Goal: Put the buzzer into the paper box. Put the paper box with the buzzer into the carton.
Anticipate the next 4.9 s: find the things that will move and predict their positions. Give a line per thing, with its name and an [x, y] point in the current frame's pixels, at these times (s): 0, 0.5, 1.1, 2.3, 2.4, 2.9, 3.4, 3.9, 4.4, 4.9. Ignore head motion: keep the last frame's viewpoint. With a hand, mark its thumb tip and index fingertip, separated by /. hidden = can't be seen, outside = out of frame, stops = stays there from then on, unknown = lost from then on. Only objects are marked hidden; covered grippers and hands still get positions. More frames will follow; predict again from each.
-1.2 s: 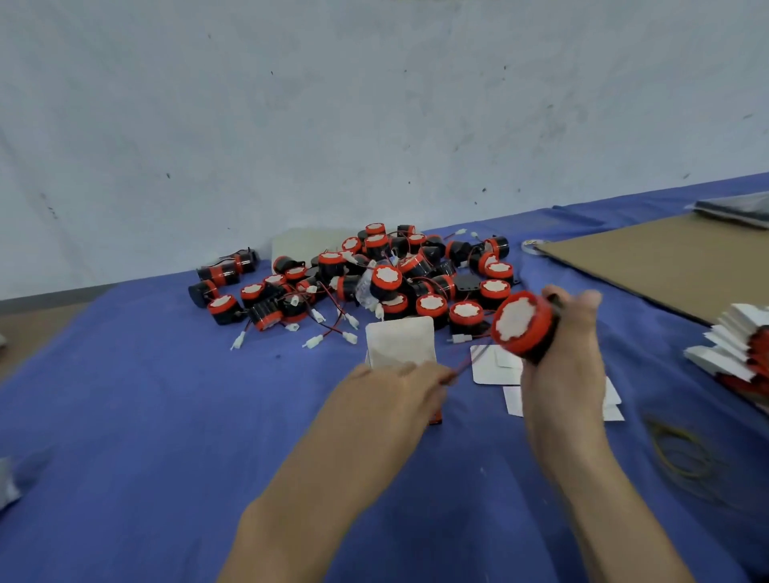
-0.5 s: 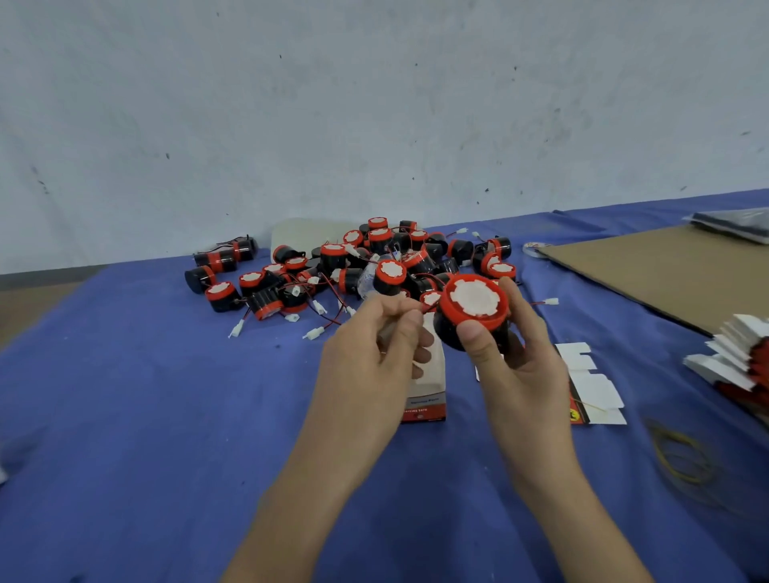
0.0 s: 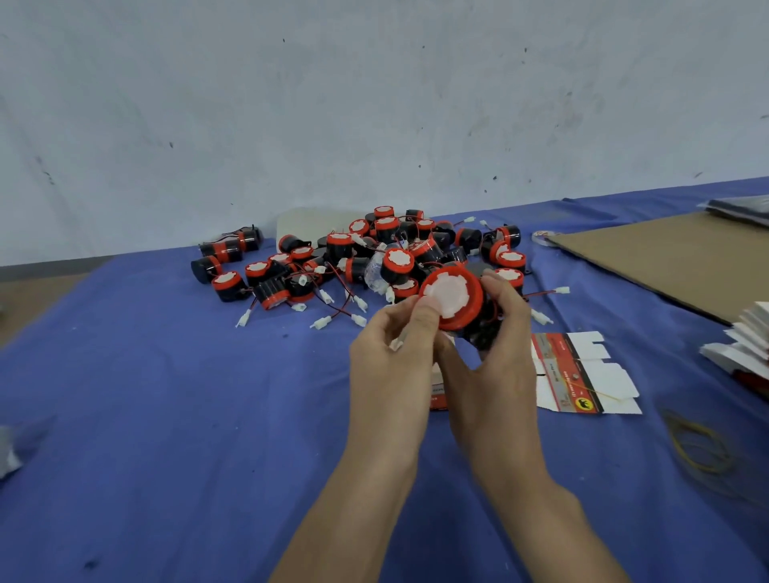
red and black buzzer: [455, 303] [403, 334] [414, 368] [415, 373] [415, 373] [415, 373] hidden hidden hidden hidden
small red and white paper box: [437, 387] [419, 386] [425, 374] [420, 378] [419, 377] [413, 381] [412, 385] [414, 389] stops
left hand: [432, 298]/[437, 299] [387, 305]/[381, 312] [383, 353]/[388, 360] [373, 358]/[378, 358] [382, 361]/[381, 382] [361, 338]/[380, 334] [390, 361]/[398, 347] [411, 398]/[412, 368] [405, 386]/[421, 375] [394, 391]/[399, 380]
right hand: [428, 331]/[478, 275] [429, 392]/[459, 315] [399, 398]/[434, 366] [406, 401]/[437, 356] [409, 400]/[432, 350] [429, 394]/[446, 325] [437, 395]/[420, 378] [440, 402]/[421, 378] [443, 393]/[419, 374] [449, 401]/[417, 373]

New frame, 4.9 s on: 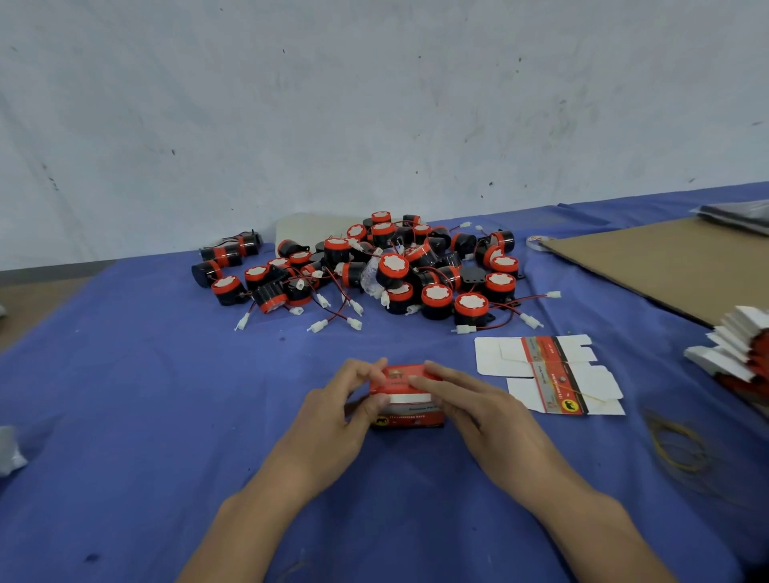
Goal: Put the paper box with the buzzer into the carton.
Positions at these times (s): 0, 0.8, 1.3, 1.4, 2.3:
left hand: [385, 392]/[390, 381] [374, 401]/[389, 396] [392, 413]/[402, 405] [394, 415]/[399, 410] [396, 389]/[401, 369]
right hand: [438, 402]/[407, 374] [435, 406]/[406, 387] [429, 410]/[403, 390] [434, 411]/[403, 395] [438, 384]/[429, 366]

